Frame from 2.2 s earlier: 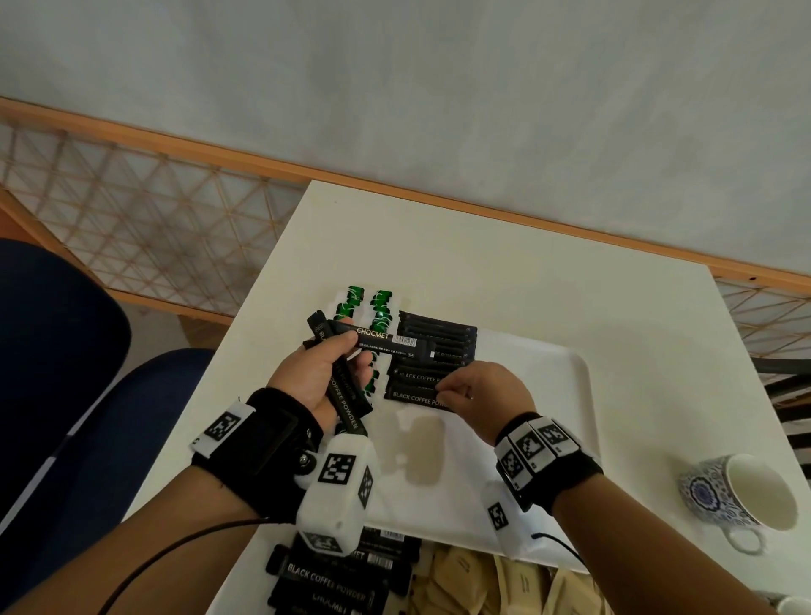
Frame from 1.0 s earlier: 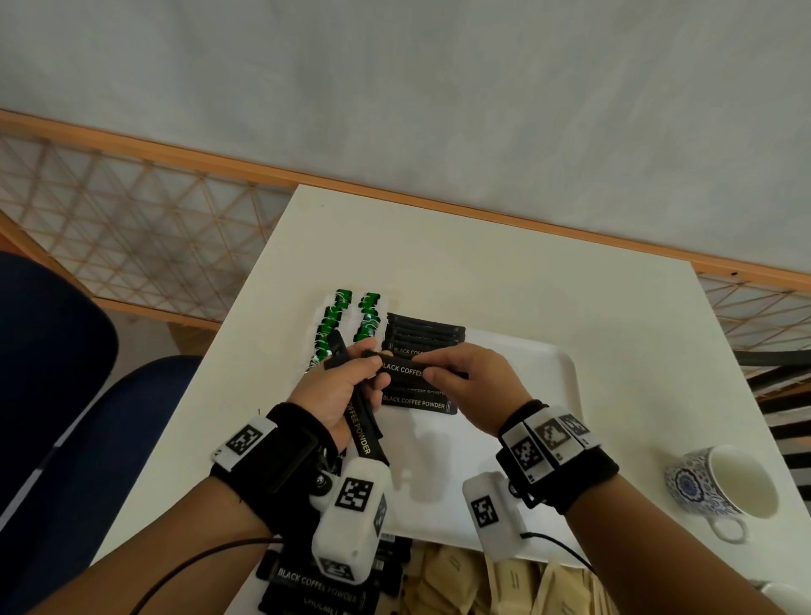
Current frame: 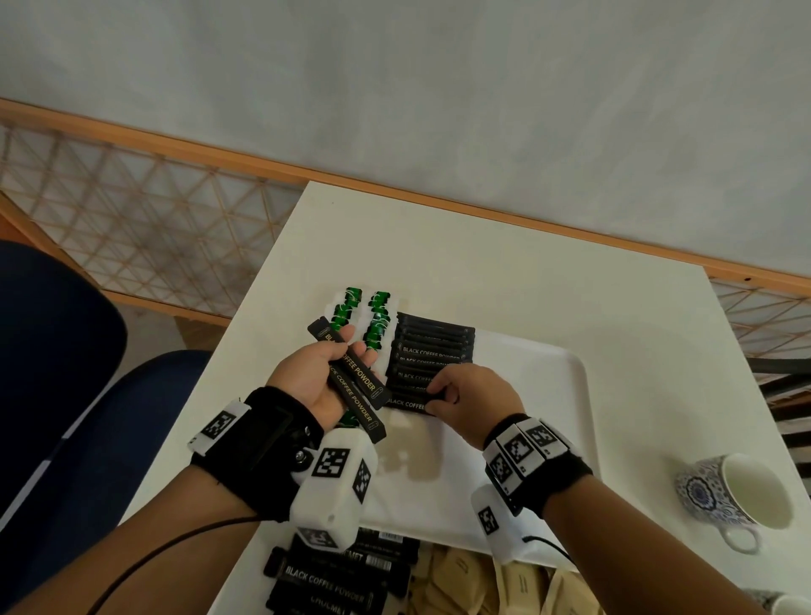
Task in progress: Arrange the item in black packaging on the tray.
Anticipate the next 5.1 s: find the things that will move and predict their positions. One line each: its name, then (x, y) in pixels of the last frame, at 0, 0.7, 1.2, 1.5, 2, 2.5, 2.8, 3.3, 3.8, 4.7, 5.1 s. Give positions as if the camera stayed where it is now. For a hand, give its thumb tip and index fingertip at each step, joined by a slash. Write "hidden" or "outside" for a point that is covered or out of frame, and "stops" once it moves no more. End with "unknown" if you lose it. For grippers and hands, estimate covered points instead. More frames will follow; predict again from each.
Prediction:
black coffee sachet: (350, 364) (418, 361) (416, 422) (417, 422) (418, 429) (418, 429) hidden hidden hidden hidden hidden
black coffee sachet: (354, 401) (365, 408) (348, 400) (380, 385) (407, 399) (429, 409) (419, 424) (423, 440) stops
bunch of black coffee sachets: (340, 576) (340, 576) (340, 576) (340, 576) (340, 576) (340, 576) (340, 576) (340, 576) (340, 576) outside outside
left hand: (346, 345)/(362, 331) (364, 332)/(381, 329) (337, 359)/(357, 351) (354, 357)/(368, 344) (374, 362)/(382, 360) (376, 369)/(385, 350) (403, 435)/(415, 425) (412, 433)/(422, 434) (417, 448)/(426, 440) outside/(375, 557) outside/(358, 534)
right hand: (428, 399)/(426, 389) (432, 373)/(423, 369) (430, 416)/(421, 408) (428, 412)/(421, 403) (414, 392)/(410, 411) (446, 405)/(436, 400) (425, 426)/(420, 418) (445, 363)/(439, 330) (447, 375)/(441, 347) outside/(370, 611) outside/(366, 542)

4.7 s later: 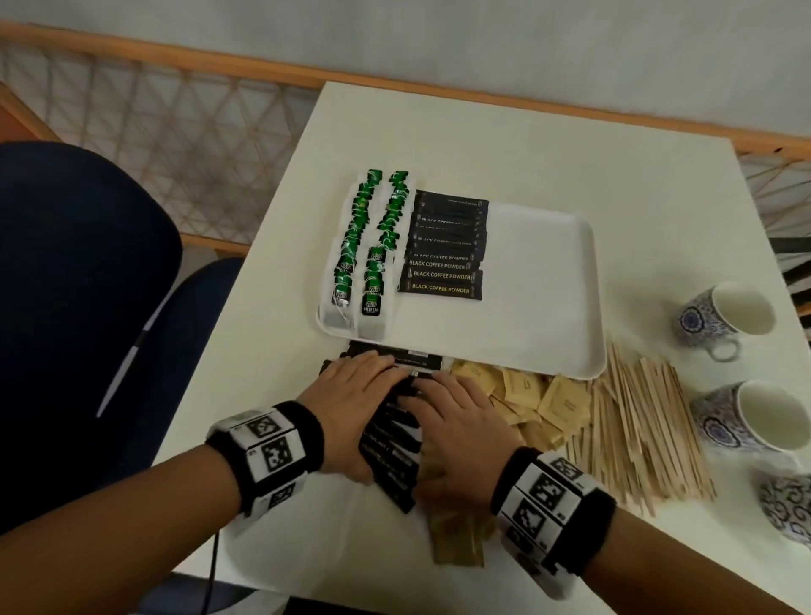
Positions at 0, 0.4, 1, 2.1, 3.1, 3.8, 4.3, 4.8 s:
bunch of black coffee sachets: (390, 425) (386, 412) (363, 400) (386, 292) (374, 246) (348, 245) (361, 256) (381, 269)
black coffee sachet: hidden hidden hidden hidden (424, 254) (430, 286) (433, 288) hidden
left hand: (382, 474)/(404, 366) (388, 444)/(390, 352) (360, 430)/(356, 353) (405, 318)/(406, 295) (409, 236)/(418, 234) (373, 228)/(376, 229) (396, 250)/(394, 251) (427, 273)/(424, 269)
right hand: (406, 497)/(403, 401) (380, 469)/(397, 352) (366, 445)/(374, 352) (374, 333)/(376, 333) (426, 276)/(417, 291) (446, 282)/(439, 284) (446, 277)/(443, 278) (415, 252)/(410, 252)

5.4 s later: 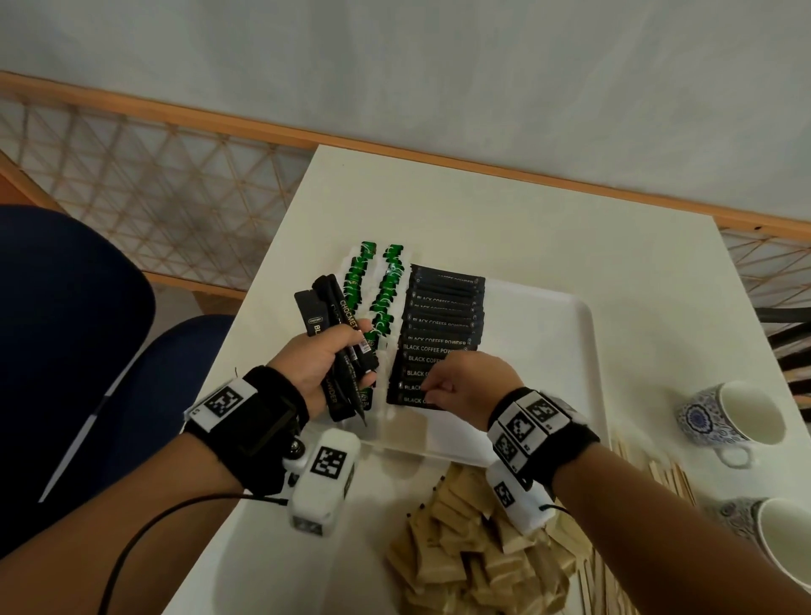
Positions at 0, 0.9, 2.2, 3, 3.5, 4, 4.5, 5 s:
bunch of black coffee sachets: (338, 351) (365, 371) (357, 367) (359, 381) (358, 383) (358, 389) (361, 376) (364, 376)
black coffee sachet: hidden (406, 347) (431, 391) (435, 404) (435, 404) (435, 404) hidden hidden
black coffee sachet: hidden hidden hidden (425, 342) (421, 362) (433, 364) (429, 416) hidden
left hand: (365, 332)/(376, 326) (405, 351)/(406, 358) (387, 354)/(393, 340) (398, 342)/(406, 350) (403, 349)/(407, 360) (409, 382)/(402, 381) (377, 347)/(389, 341) (398, 355)/(405, 351)
right hand: (424, 385)/(417, 383) (414, 357)/(400, 341) (445, 387)/(442, 379) (435, 357)/(421, 355) (433, 380)/(433, 379) (454, 351)/(451, 335) (448, 411)/(442, 409) (444, 399)/(442, 392)

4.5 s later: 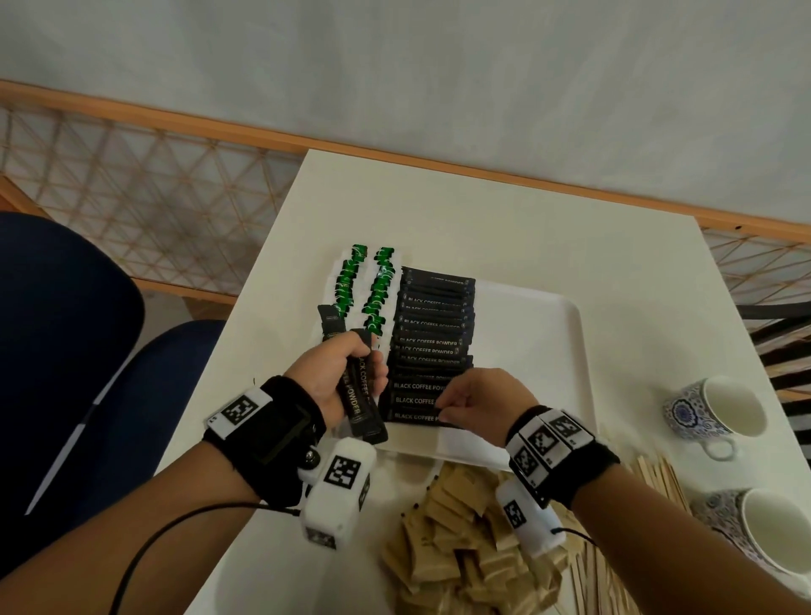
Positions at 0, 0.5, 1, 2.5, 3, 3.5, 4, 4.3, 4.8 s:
bunch of black coffee sachets: (354, 378) (356, 377) (362, 379) (347, 361) (358, 364) hidden hidden hidden hidden
black coffee sachet: hidden (406, 380) (411, 370) (425, 422) (425, 422) hidden hidden hidden hidden
black coffee sachet: hidden hidden hidden (403, 378) (412, 391) (423, 430) (418, 425) (426, 439) (426, 439)
black coffee sachet: hidden hidden hidden hidden hidden (338, 360) (369, 365) (392, 387) (435, 422)
left hand: (369, 348)/(381, 342) (390, 356)/(397, 352) (402, 355)/(398, 347) (383, 359)/(382, 347) (400, 372)/(395, 358) (346, 332)/(368, 337) (370, 365)/(376, 346) (391, 396)/(393, 371) (403, 397)/(409, 396)
right hand: (440, 411)/(434, 409) (436, 399)/(434, 392) (418, 370)/(411, 376) (447, 363)/(427, 355) (420, 391)/(417, 391) (448, 423)/(440, 419) (434, 415)/(440, 415) (457, 377)/(441, 376) (466, 425)/(454, 425)

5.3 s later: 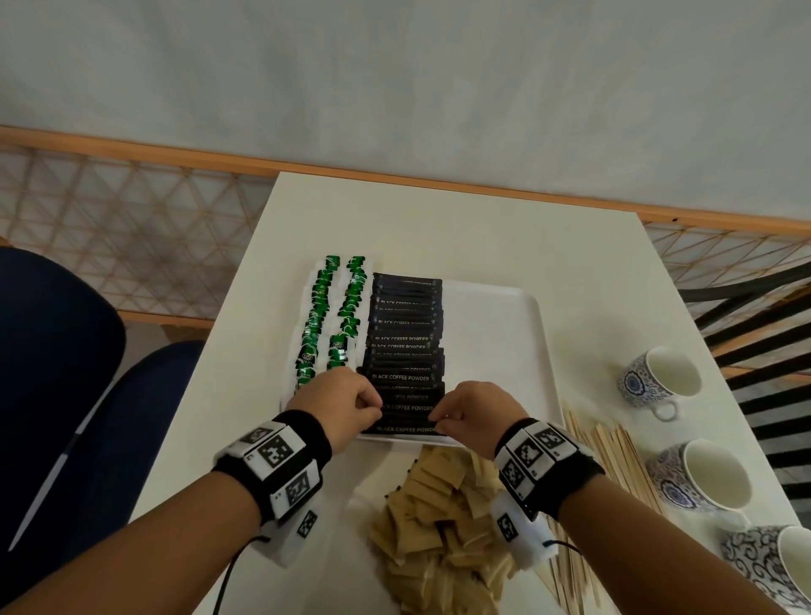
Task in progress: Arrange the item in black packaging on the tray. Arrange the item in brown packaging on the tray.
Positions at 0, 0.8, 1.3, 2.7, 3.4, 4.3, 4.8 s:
pile of brown paper packets: (440, 526) (440, 526) (440, 526) (440, 526) (471, 532) (452, 519) (434, 510)
left hand: (382, 405)/(383, 403) (395, 414)/(397, 404) (401, 377)/(410, 347) (416, 395)/(420, 352) (441, 604)/(479, 473) (431, 579)/(429, 461) (420, 557)/(401, 459)
right hand: (436, 419)/(426, 417) (456, 403)/(450, 377) (452, 374)/(450, 337) (444, 324)/(455, 290) (522, 501)/(513, 461) (471, 606)/(461, 470) (457, 537)/(446, 467)

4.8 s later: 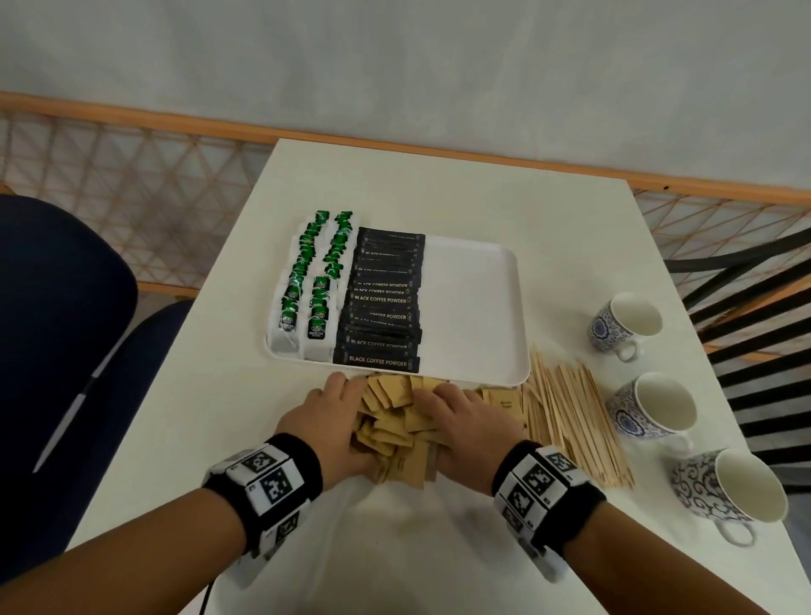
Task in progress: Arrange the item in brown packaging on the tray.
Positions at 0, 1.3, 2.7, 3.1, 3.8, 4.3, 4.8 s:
handful of brown paper packets: hidden hidden (344, 374) (358, 359) (391, 327) (391, 317) (397, 338)
brown paper packet: hidden hidden hidden hidden hidden (410, 316) (436, 281)
left hand: (383, 462)/(372, 382) (368, 357)/(359, 383) (354, 355)/(371, 340) (373, 347)/(373, 318) (397, 306)/(405, 305) (388, 295)/(400, 289) (392, 306)/(402, 313)
right hand: (417, 446)/(411, 388) (448, 369)/(414, 355) (430, 391)/(414, 342) (424, 358)/(420, 339) (402, 318)/(403, 305) (415, 299)/(404, 295) (441, 276)/(434, 268)

